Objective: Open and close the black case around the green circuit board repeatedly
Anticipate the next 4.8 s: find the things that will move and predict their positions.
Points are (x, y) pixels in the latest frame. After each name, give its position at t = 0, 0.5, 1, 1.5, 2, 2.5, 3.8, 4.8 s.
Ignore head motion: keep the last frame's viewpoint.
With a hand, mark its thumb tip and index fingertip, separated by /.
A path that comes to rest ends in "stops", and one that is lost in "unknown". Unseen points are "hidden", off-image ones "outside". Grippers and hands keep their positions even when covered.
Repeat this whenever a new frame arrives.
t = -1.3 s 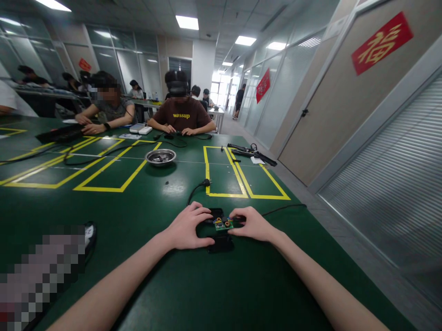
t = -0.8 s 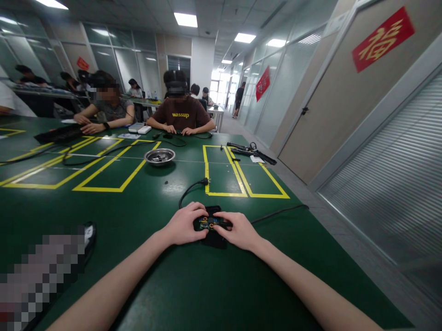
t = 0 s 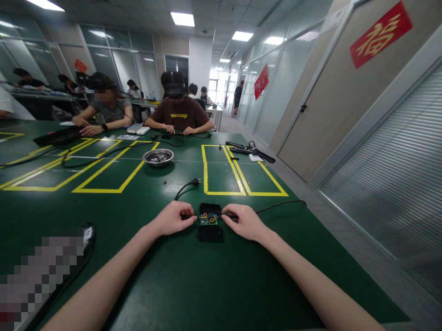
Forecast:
green circuit board with black power cord: (209, 220) (211, 227) (210, 231) (210, 234) (211, 232) (209, 224) (209, 224) (214, 229)
black plastic case lid: (211, 209) (211, 209) (211, 209) (211, 209) (211, 209) (211, 209) (209, 216) (217, 227)
left hand: (196, 217)/(192, 221) (194, 227)/(191, 229) (193, 231)/(191, 231) (193, 235)/(193, 236) (201, 230)/(196, 232) (200, 209)/(199, 212) (193, 213)/(197, 217) (215, 217)/(208, 228)
right hand: (222, 217)/(222, 217) (224, 223)/(225, 229) (224, 227)/(225, 234) (222, 232)/(225, 238) (220, 228)/(224, 234) (224, 208)/(224, 213) (219, 219)/(221, 219) (209, 238)/(214, 228)

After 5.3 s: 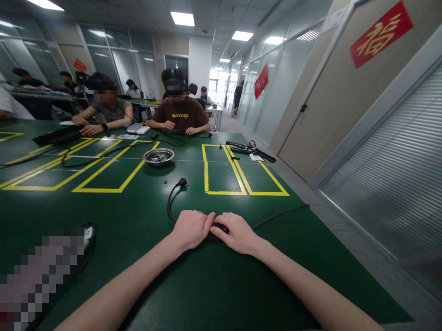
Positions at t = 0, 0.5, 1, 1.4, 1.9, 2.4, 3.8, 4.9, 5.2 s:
green circuit board with black power cord: (215, 228) (214, 230) (215, 227) (212, 228) (212, 228) (214, 226) (265, 183) stops
black plastic case base: (213, 235) (213, 235) (214, 231) (211, 233) (211, 233) (212, 230) (265, 185) stops
black plastic case lid: (218, 226) (215, 227) (217, 224) (212, 225) (212, 225) (214, 223) (265, 182) stops
left hand: (214, 215)/(204, 229) (206, 211)/(201, 227) (206, 209)/(200, 225) (200, 212)/(199, 217) (203, 210)/(199, 222) (201, 208)/(197, 221) (212, 222)/(201, 234) stops
right hand: (208, 231)/(215, 234) (211, 227)/(212, 231) (210, 234)/(206, 222) (209, 240)/(206, 223) (209, 237)/(208, 232) (211, 232)/(214, 226) (260, 184)/(260, 181) stops

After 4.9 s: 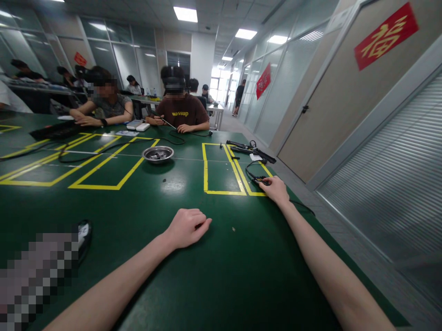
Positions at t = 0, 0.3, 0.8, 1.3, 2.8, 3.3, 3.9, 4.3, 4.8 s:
green circuit board with black power cord: (264, 182) (265, 181) (264, 181) (264, 180) (260, 171) (208, 230) (218, 228) (213, 226) (206, 227)
black plastic case base: (264, 184) (265, 183) (264, 183) (264, 183) (258, 178) (205, 237) (215, 239) (211, 241) (208, 241)
black plastic case lid: (265, 181) (266, 180) (264, 179) (264, 179) (256, 173) (198, 225) (211, 219) (208, 215) (206, 212)
left hand: (209, 220)/(198, 233) (209, 219)/(198, 232) (209, 219)/(198, 232) (208, 219)/(197, 232) (207, 218)/(196, 231) (207, 223)/(195, 222) (207, 235)/(202, 226) (207, 246)/(206, 216) (208, 237)/(201, 215)
right hand: (258, 183)/(261, 181) (258, 181)/(260, 179) (257, 183)/(262, 179) (256, 184)/(260, 180) (256, 175)/(255, 177) (210, 237)/(202, 232) (225, 227)/(224, 228) (220, 222)/(219, 225) (213, 226)/(213, 228)

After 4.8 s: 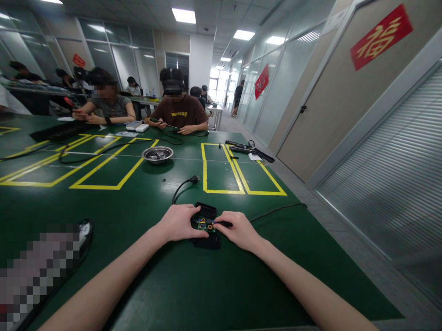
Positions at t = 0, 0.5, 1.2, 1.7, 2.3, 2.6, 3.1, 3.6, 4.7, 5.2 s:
green circuit board with black power cord: (206, 225) (208, 221) (206, 229) (207, 232) (206, 226) (206, 226) (206, 223) (206, 223) (213, 227) (215, 228)
black plastic case base: (208, 241) (208, 241) (208, 241) (208, 241) (206, 231) (206, 231) (206, 227) (206, 227) (213, 232) (215, 233)
black plastic case lid: (206, 211) (205, 208) (205, 208) (205, 208) (205, 208) (205, 208) (206, 208) (207, 214) (213, 223) (217, 225)
left hand: (207, 236)/(201, 214) (201, 222)/(201, 211) (193, 234)/(190, 229) (193, 235)/(191, 230) (195, 227)/(192, 227) (196, 226)/(188, 226) (197, 210)/(196, 209) (197, 219)/(194, 214) (213, 221)/(208, 225) (217, 227)/(202, 233)
right hand: (213, 225)/(213, 226) (218, 220)/(220, 220) (225, 225)/(227, 233) (228, 229)/(229, 236) (219, 225)/(220, 232) (219, 225)/(218, 230) (219, 210)/(216, 210) (219, 216)/(220, 218) (211, 228)/(212, 228) (210, 237)/(213, 233)

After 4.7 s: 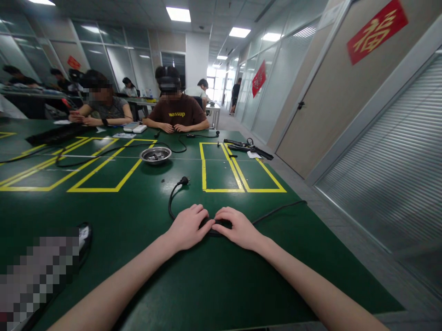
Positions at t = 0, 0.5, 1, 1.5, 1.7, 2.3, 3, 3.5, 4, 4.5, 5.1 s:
green circuit board with black power cord: (213, 226) (215, 227) (216, 225) (214, 227) (214, 228) (212, 225) (270, 166) (259, 178) (262, 177) (265, 182) (269, 174)
black plastic case base: (213, 232) (215, 232) (214, 232) (211, 232) (212, 233) (210, 230) (269, 169) (259, 180) (260, 180) stops
black plastic case lid: (213, 222) (217, 224) (218, 222) (216, 226) (215, 226) (212, 223) (271, 164) (259, 176) (262, 177) (263, 177) (259, 180)
left hand: (214, 221)/(208, 225) (218, 226)/(203, 233) (217, 221)/(202, 232) (215, 221)/(200, 234) (214, 222)/(199, 229) (197, 202)/(193, 212) (207, 213)/(198, 225) stops
right hand: (211, 227)/(213, 227) (211, 236)/(214, 233) (212, 230)/(211, 224) (212, 239)/(210, 224) (211, 238)/(211, 225) (213, 234)/(214, 228) (270, 170)/(271, 174) (256, 182)/(259, 181) (260, 178)/(260, 176) (262, 177)/(264, 173) (264, 176)/(269, 166)

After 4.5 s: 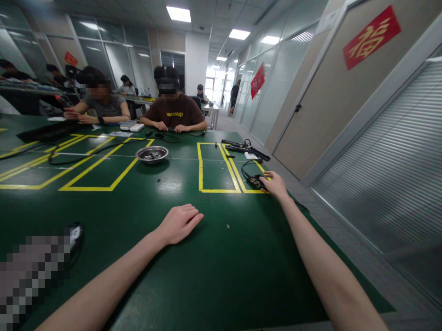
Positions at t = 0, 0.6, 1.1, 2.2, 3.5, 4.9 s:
green circuit board with black power cord: (261, 183) (265, 175) (263, 177) (211, 227) (205, 220) (205, 217)
black plastic case base: (256, 184) (257, 184) (261, 184) (212, 240) (206, 234) (206, 234)
black plastic case lid: (260, 178) (256, 181) (258, 179) (208, 218) (204, 209) (204, 209)
left hand: (203, 214)/(193, 227) (204, 215)/(193, 227) (204, 215)/(193, 227) (207, 238)/(203, 229) (194, 222)/(194, 223) (192, 217)/(190, 219)
right hand: (259, 178)/(261, 174) (260, 177)/(265, 167) (259, 180)/(261, 182) (216, 236)/(208, 225) (212, 225)/(206, 215) (221, 215)/(220, 221)

